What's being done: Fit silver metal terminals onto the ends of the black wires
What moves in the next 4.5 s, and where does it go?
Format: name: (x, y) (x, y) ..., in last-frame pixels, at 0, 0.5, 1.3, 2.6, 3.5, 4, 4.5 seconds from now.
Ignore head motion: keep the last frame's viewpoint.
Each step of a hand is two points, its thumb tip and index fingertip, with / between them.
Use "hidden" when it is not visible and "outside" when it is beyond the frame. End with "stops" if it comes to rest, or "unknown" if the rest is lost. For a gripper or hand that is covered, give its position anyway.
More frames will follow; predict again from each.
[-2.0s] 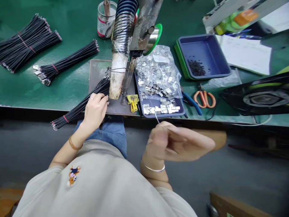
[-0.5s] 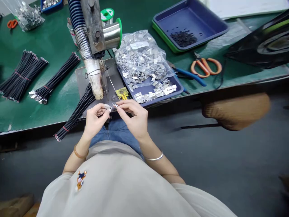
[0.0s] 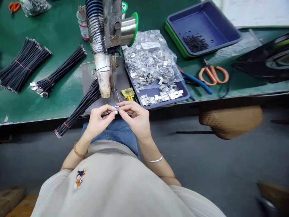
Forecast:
thin silver solder wire: (117, 95) (117, 95) (117, 95) (118, 97) (118, 103) (118, 101) (115, 97)
left hand: (117, 113)/(116, 114) (119, 110)/(116, 111) (118, 110)/(117, 110) (115, 105)/(116, 106) (114, 107)/(116, 108) (114, 109)/(117, 110) (114, 106)/(115, 109)
right hand: (119, 111)/(118, 112) (124, 112)/(120, 111) (124, 111)/(124, 113) (119, 108)/(118, 113) (120, 108)/(120, 112) (123, 106)/(122, 108) (120, 107)/(119, 110)

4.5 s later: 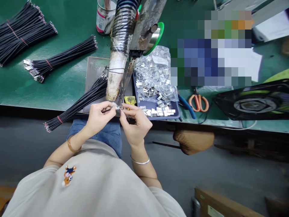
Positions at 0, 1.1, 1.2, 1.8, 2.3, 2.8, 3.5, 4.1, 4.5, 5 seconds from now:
silver metal terminal: (120, 107) (120, 110) (123, 114) (122, 113) (121, 115) (119, 108) (119, 108) (123, 118) hidden hidden
thin silver solder wire: (124, 101) (126, 101) (126, 101) (126, 101) (126, 101) (126, 101) (125, 103) (151, 103) hidden hidden
left hand: (116, 109)/(115, 112) (116, 112)/(117, 116) (117, 114)/(120, 117) (116, 119)/(118, 120) (118, 118)/(116, 121) (118, 111)/(116, 114) (116, 109)/(116, 112) (116, 119)/(117, 120) (103, 101)/(106, 100) (101, 95)/(102, 97)
right hand: (122, 112)/(121, 114) (124, 112)/(125, 116) (126, 111)/(127, 114) (128, 117)/(127, 117) (125, 116)/(125, 119) (122, 114)/(121, 115) (122, 111)/(120, 116) (156, 117)/(152, 116) (163, 100)/(165, 104) (153, 87)/(153, 89)

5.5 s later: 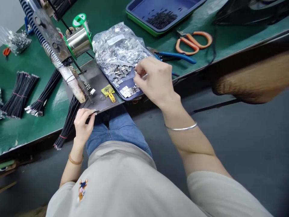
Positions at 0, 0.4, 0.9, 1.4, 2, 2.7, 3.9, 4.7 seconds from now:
silver metal terminal: (135, 72) (106, 104) (98, 109) (100, 109) (98, 110) (98, 106) (99, 107) (98, 108)
left hand: (93, 113)/(95, 113) (97, 113)/(99, 113) (100, 115)/(101, 114) (100, 114)/(102, 114) (97, 113)/(99, 113) (96, 108)/(98, 112) (97, 111)/(99, 114) (97, 111)/(100, 112)
right hand: (134, 73)/(137, 77) (109, 106)/(110, 110) (101, 112)/(101, 114) (107, 111)/(105, 113) (103, 113)/(102, 115) (102, 111)/(99, 115) (102, 110)/(100, 113) (102, 109)/(101, 113)

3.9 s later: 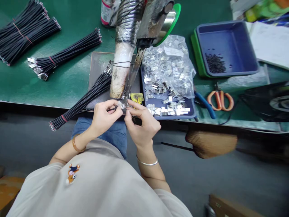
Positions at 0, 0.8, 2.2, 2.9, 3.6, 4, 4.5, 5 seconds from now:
silver metal terminal: (125, 106) (122, 106) (125, 105) (127, 114) (123, 111) (125, 109) (125, 105) (125, 105)
left hand: (121, 108)/(120, 112) (121, 109)/(121, 110) (120, 108)/(121, 110) (121, 114)/(122, 117) (121, 113)/(121, 117) (119, 111)/(120, 114) (120, 107)/(121, 110) (119, 107)/(122, 109)
right hand: (127, 110)/(125, 114) (126, 110)/(124, 113) (126, 110)/(125, 116) (129, 108)/(134, 112) (128, 117)/(125, 119) (129, 112)/(127, 114) (127, 109)/(126, 111) (126, 111)/(126, 115)

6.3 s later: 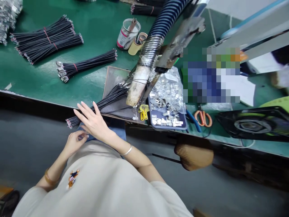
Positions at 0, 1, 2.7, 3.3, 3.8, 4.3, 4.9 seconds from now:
bundle of black wires with red band: (98, 106) (96, 106) (81, 124) (82, 125) (90, 117) (72, 115) (74, 113)
left hand: (88, 135)/(88, 136) (87, 130)/(86, 126) (85, 134)/(90, 123) (86, 131)/(89, 123) (82, 121)/(80, 118) (75, 118)/(71, 117) (61, 119)/(58, 118)
right hand: (82, 122)/(73, 115) (80, 70)/(84, 75) (34, 122)/(45, 129) (37, 115)/(48, 124) (19, 101)/(43, 112) outside/(23, 113) (18, 79)/(44, 99)

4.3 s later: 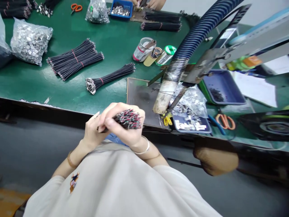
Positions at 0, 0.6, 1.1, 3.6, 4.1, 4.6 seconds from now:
bundle of black wires with red band: (113, 124) (112, 121) (79, 112) (107, 71) (108, 70) (106, 64)
left hand: (111, 125)/(107, 125) (95, 126)/(92, 126) (87, 128)/(83, 130) (102, 78)/(98, 73) (100, 76)/(97, 65) (103, 67)/(94, 59)
right hand: (105, 120)/(107, 125) (129, 105)/(119, 114) (112, 145)/(103, 104) unknown

